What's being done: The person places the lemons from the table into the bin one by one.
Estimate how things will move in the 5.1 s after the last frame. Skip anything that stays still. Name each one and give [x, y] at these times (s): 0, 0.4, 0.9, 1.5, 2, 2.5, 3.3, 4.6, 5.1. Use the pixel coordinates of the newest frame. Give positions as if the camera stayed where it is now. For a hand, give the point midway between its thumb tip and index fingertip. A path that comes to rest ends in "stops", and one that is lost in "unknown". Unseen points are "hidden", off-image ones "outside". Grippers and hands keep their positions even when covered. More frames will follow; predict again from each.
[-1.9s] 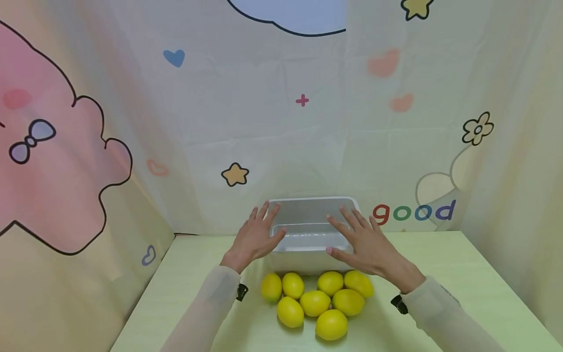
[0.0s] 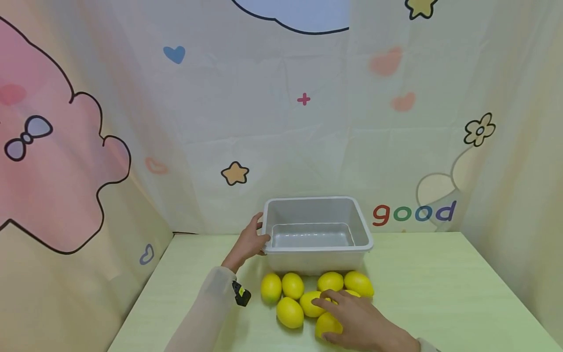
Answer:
yellow lemon: [331, 326] [331, 326] [330, 328] [324, 342] [324, 343] [326, 332] [332, 284] [333, 231] [332, 220]
right hand: [317, 311] [315, 321] [315, 326] [310, 337] [311, 340] [316, 329] [324, 281] [323, 230] [324, 221]

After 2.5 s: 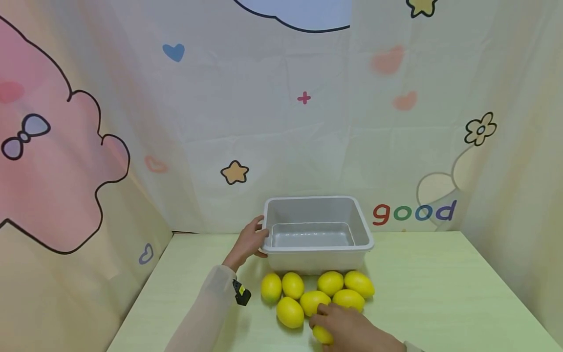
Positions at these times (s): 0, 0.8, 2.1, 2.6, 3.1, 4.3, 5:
yellow lemon: [326, 332] [333, 284] [333, 231] [333, 220] [329, 206] [330, 204] [332, 215]
right hand: [316, 329] [324, 281] [323, 230] [324, 220] [323, 209] [320, 204] [319, 215]

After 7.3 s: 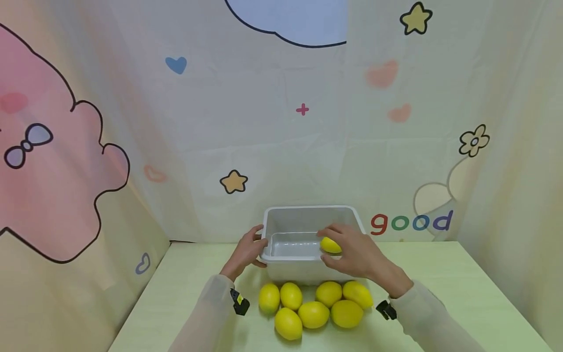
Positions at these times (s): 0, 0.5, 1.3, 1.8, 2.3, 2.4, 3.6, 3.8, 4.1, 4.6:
yellow lemon: [347, 314] [347, 314] [347, 314] [347, 314] [345, 317] [346, 317] [345, 329] [346, 330] [348, 332] [351, 327]
right hand: [320, 243] [325, 262] [332, 291] [336, 302] [335, 308] [334, 310] [333, 324] [334, 327] [337, 330] [340, 324]

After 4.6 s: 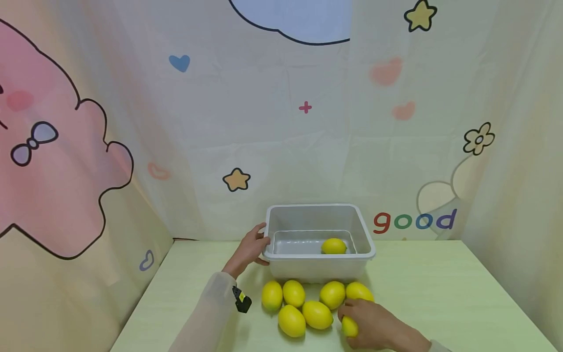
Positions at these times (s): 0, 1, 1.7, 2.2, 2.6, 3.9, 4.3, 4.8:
yellow lemon: [353, 325] [351, 297] [347, 276] [343, 258] [342, 247] [334, 210] [329, 205] [327, 206]
right hand: [342, 322] [339, 293] [336, 274] [331, 257] [331, 247] [324, 213] [320, 210] [319, 210]

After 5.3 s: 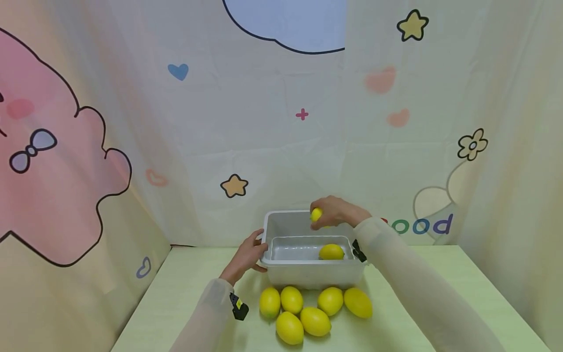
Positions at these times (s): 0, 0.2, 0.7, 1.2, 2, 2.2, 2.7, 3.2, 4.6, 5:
right hand: [313, 220] [312, 220] [312, 224] [308, 223] [309, 218] [309, 216] [311, 215] [317, 222] [334, 264] [338, 282]

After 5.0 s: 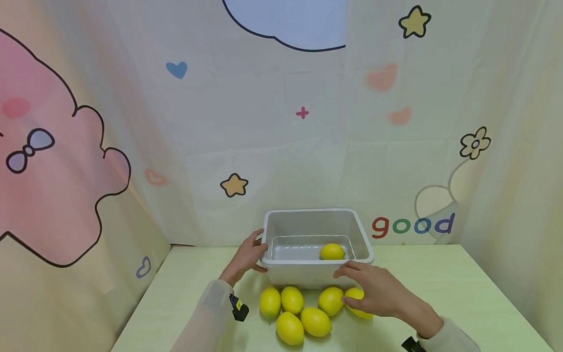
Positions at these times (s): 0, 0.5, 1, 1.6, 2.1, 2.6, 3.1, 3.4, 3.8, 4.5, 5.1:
yellow lemon: [359, 303] [359, 303] [359, 303] [358, 303] [360, 307] [360, 308] [361, 309] [362, 309] [363, 310] [358, 300] [357, 283]
right hand: [338, 282] [347, 289] [350, 288] [350, 292] [348, 301] [348, 301] [349, 302] [351, 304] [351, 305] [344, 296] [342, 279]

